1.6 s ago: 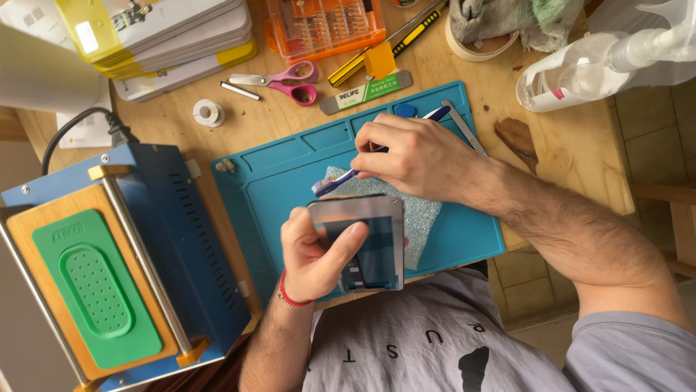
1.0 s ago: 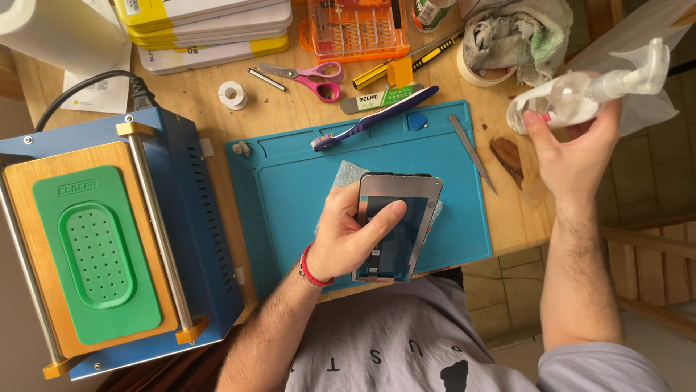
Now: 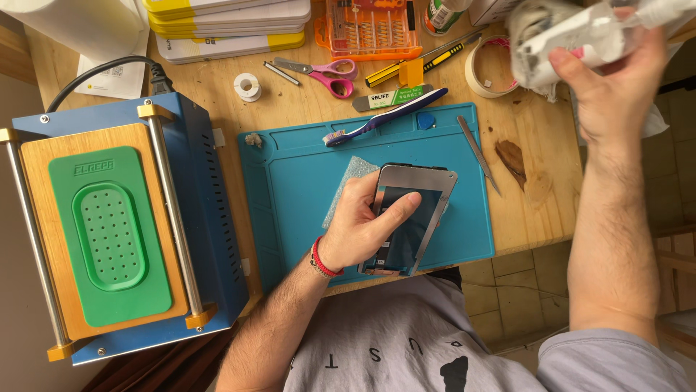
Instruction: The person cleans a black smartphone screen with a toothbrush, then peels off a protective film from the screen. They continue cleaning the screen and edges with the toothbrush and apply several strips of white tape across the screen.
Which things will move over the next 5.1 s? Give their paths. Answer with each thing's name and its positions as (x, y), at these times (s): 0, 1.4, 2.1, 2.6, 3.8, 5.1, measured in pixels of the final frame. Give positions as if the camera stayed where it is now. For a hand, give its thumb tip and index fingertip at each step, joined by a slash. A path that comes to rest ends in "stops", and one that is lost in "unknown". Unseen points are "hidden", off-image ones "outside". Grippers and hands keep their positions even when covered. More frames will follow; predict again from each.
black smartphone screen: (409, 220) (406, 218) (371, 194) (352, 197) (394, 204) (396, 200)
purple and white toothbrush: (386, 117) (386, 117) (386, 117) (412, 114) (443, 137) (452, 139)
clear spray bottle: (582, 44) (492, 55) stops
stained white and green rag: (533, 27) (550, 43) (518, 135) (543, 127) stops
left hand: (416, 196)/(413, 197) (414, 195)/(401, 203) (368, 163)/(358, 167) (340, 167)/(343, 148) (399, 180)/(403, 165) (400, 184)/(404, 163)
right hand: (557, 49)/(611, 20) (555, 45)/(566, 41) (524, 91)/(530, 91) (389, 109)/(384, 98) (413, 140)/(406, 141) (420, 144)/(412, 145)

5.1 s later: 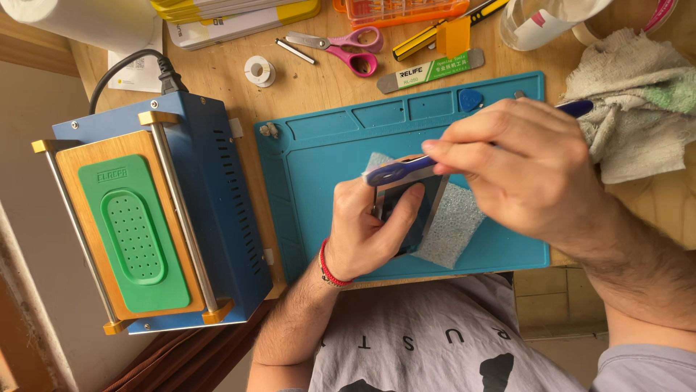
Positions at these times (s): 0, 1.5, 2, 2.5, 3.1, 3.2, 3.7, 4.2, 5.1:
black smartphone screen: (411, 207) (391, 202) (396, 214) (360, 154) (417, 190) (422, 196) (403, 201) (354, 144) (416, 196)
purple and white toothbrush: (478, 143) (525, 102) (497, 111) (458, 165) (519, 116) (491, 144) (479, 179) (480, 99) (490, 126)
pale foam pad: (444, 220) (444, 220) (444, 220) (444, 220) (444, 220) (444, 220) (444, 220) (444, 220) (416, 224)
left hand: (418, 188)/(424, 161) (396, 181)/(382, 196) (404, 188)/(391, 198) (322, 144)/(319, 118) (412, 182)/(396, 179) (421, 187)/(406, 190) (396, 191)/(374, 177) (323, 143)/(289, 112) (410, 282)/(407, 252)
right hand: (437, 146)/(426, 148) (486, 93)/(478, 106) (466, 105)/(452, 113) (413, 201)/(412, 163) (528, 118)/(503, 123) (496, 151)/(475, 150) (484, 190)/(464, 183) (467, 108)/(454, 81) (441, 221)/(427, 217)

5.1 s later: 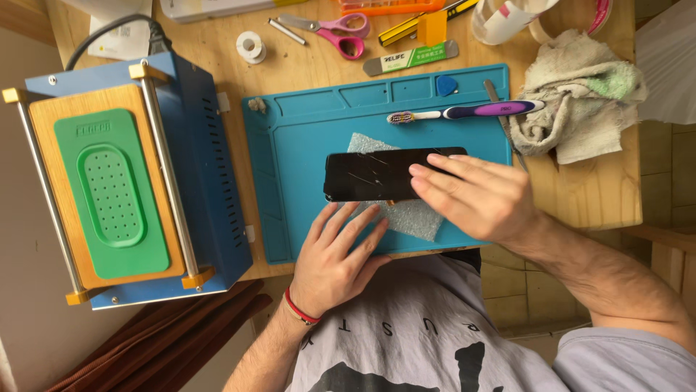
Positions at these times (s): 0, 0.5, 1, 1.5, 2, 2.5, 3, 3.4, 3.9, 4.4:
black smartphone screen: (397, 174) (362, 163) (373, 189) (385, 189) (379, 188) (361, 186) stops
roll of white tape: (572, 15) (572, 15) (572, 15) (572, 15) outside (409, 195) (391, 187) (410, 187) (477, 192) (510, 193)
pale foam pad: (398, 196) (389, 191) (390, 179) stops
strip of white tape: hidden hidden hidden hidden hidden hidden hidden (373, 217) (377, 234) (391, 211)
left hand: (391, 254)/(390, 222) (397, 254)/(378, 212) (363, 246)/(349, 232) (394, 225)/(382, 157) (372, 207)/(353, 167) (373, 227)/(361, 194) (361, 202)/(357, 198) (354, 210)/(359, 217) (284, 238)/(307, 249) (312, 217)/(313, 225)
right hand: (422, 187)/(410, 183) (395, 191)/(382, 183) (400, 222)/(404, 183) (422, 214)/(416, 172) outside (441, 218)/(402, 228) (422, 210)/(393, 222) (407, 229)/(412, 212) (459, 226)/(445, 206) (483, 198)/(487, 208)

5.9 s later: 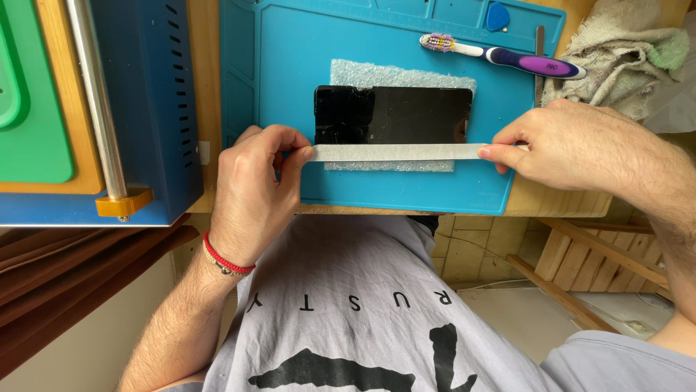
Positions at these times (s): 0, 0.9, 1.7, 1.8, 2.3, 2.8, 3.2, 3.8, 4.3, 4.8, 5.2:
roll of white tape: (520, 150) hidden hidden (520, 149) (545, 156) (566, 162) (491, 156) hidden hidden hidden hidden
strip of white tape: (396, 152) (394, 152) (338, 153) (337, 153) (344, 153) (391, 153) stops
strip of white tape: hidden hidden hidden hidden hidden hidden (440, 182) (401, 136) (394, 137) stops
left hand: (304, 148)/(305, 156) (303, 145)/(305, 153) (489, 151)/(472, 127) (490, 139)/(472, 141) (476, 131)/(466, 148) (528, 110)/(523, 115) (436, 175)/(419, 179) (314, 127)/(309, 148) (304, 130)/(301, 152) stops
right hand: (484, 149)/(501, 175) (475, 146)/(503, 181) (492, 154)/(492, 161) (490, 150)/(497, 153) (494, 168)/(484, 170) (503, 184)/(565, 99) (454, 196)/(444, 166) (493, 130)/(525, 165) (489, 131)/(503, 157) (482, 132)/(521, 167) (484, 134)/(516, 167)

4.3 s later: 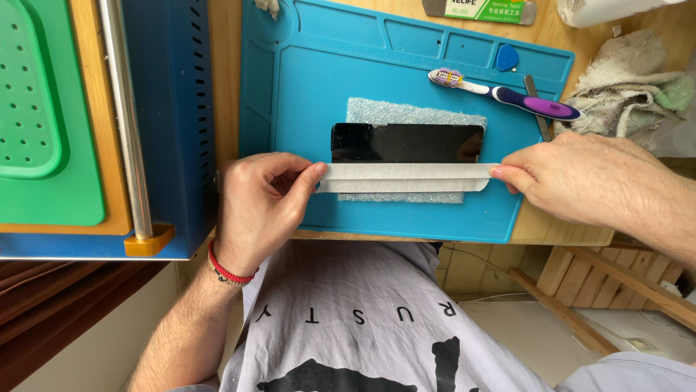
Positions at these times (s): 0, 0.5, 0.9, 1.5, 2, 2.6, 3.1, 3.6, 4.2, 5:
roll of white tape: hidden hidden hidden hidden hidden hidden (542, 166) (556, 221) (524, 178) hidden
strip of white tape: (407, 171) (406, 169) (406, 170) (406, 169) (407, 167) (364, 169) (365, 169) (415, 171) stops
strip of white tape: hidden hidden hidden hidden hidden hidden hidden hidden (478, 210) (415, 157)
left hand: (321, 165)/(317, 185) (323, 162)/(317, 184) (323, 162)/(317, 184) (323, 162)/(317, 182) (327, 163)/(311, 187) (483, 159)/(491, 156) (485, 154)/(480, 167) (491, 170)/(547, 126) (481, 210)/(457, 220) (325, 144)/(318, 159)
right hand: (499, 166)/(512, 190) (493, 167)/(530, 201) (494, 169)/(525, 201) (494, 167)/(530, 200) (488, 165)/(519, 185) (508, 168)/(525, 184) (501, 177)/(528, 193) (500, 254)/(541, 161) (474, 217)/(469, 173) (512, 151)/(543, 191)

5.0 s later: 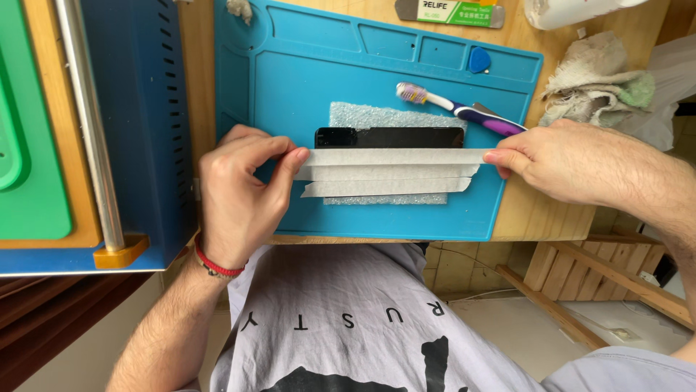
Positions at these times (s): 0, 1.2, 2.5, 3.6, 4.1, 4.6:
purple and white toothbrush: (468, 113) (468, 113) (468, 113) (468, 113) (486, 93) (477, 95)
roll of white tape: hidden hidden hidden (542, 154) (557, 179) (532, 154)
strip of white tape: (394, 157) (388, 155) (389, 155) (351, 155) (365, 159) (365, 159)
left hand: (302, 146)/(295, 161) (300, 146)/(293, 160) (307, 153)/(286, 131) (471, 141)/(469, 146) (551, 163)/(520, 161) (383, 155)/(372, 166)
right hand: (488, 149)/(519, 187) (478, 150)/(526, 189) (480, 145)/(514, 172) (505, 163)/(497, 166) (497, 208)/(537, 119) (500, 179)/(500, 175)

